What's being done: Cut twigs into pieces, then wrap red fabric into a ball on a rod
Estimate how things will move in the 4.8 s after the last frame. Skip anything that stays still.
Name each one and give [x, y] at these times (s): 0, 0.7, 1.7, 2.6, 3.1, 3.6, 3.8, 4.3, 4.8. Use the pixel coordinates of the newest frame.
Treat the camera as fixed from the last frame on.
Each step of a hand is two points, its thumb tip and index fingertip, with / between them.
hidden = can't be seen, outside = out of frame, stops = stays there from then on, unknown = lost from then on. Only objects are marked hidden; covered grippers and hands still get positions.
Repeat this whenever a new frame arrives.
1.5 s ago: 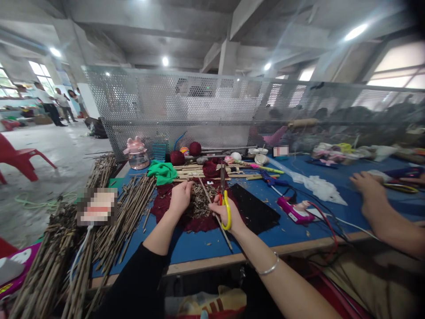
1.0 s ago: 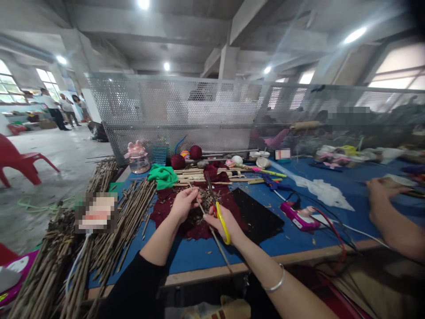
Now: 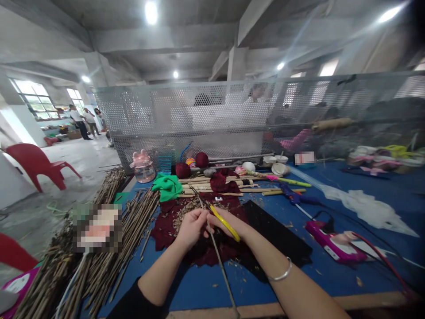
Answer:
thin brown twig: [216, 248] [217, 253] [217, 257] [214, 254] [215, 251] [213, 251] [213, 250] [214, 250] [209, 251]
left hand: [210, 211]/[209, 219] [209, 210]/[208, 219] [207, 209]/[206, 219] [207, 210]/[206, 217] [204, 208]/[204, 214] [205, 208]/[204, 214] [207, 210]/[205, 219] [207, 210]/[206, 220] [202, 207]/[204, 213]

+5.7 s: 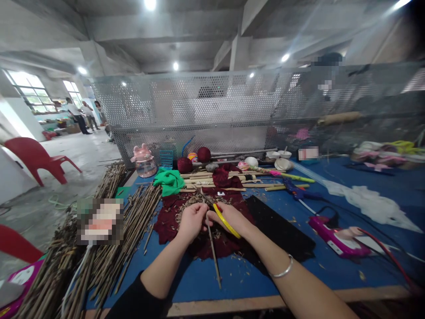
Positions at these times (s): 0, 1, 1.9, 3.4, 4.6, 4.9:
thin brown twig: [212, 243] [211, 242] [209, 234] [210, 235] [207, 232] [207, 229]
left hand: [210, 204]/[209, 211] [204, 202]/[205, 208] [210, 204]/[208, 207] [208, 203]/[206, 202] [205, 203]/[207, 207] [210, 206]/[210, 209]

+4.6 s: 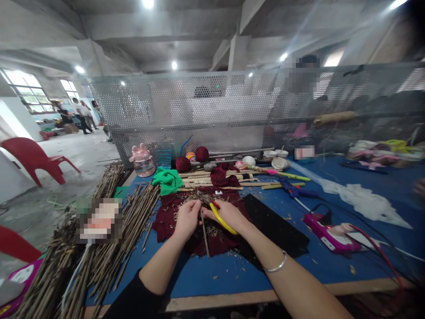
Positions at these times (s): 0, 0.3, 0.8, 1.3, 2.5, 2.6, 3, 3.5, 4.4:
thin brown twig: [205, 229] [205, 227] [207, 229] [207, 226] [205, 223] stops

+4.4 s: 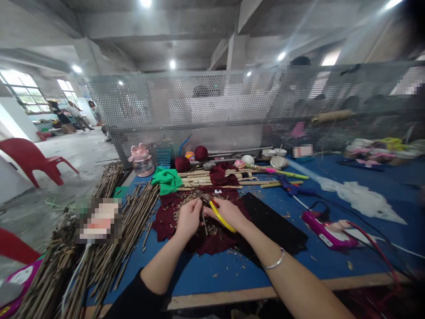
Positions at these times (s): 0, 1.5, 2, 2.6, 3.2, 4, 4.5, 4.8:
thin brown twig: [204, 220] [205, 218] [204, 219] [202, 214] [203, 212] [201, 213] [201, 209] [203, 206]

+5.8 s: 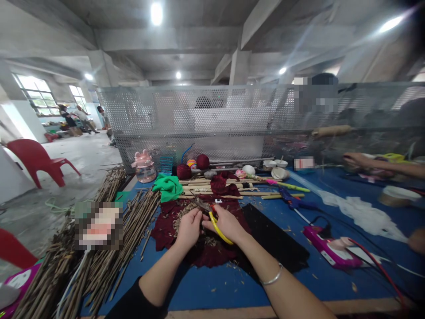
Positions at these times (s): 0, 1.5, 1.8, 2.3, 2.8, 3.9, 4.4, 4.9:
left hand: [203, 211]/[206, 219] [203, 210]/[203, 212] [203, 211]/[205, 217] [201, 211]/[205, 214] [202, 211]/[203, 216] [202, 210]/[204, 215] [201, 211]/[203, 216] [199, 207]/[200, 207]

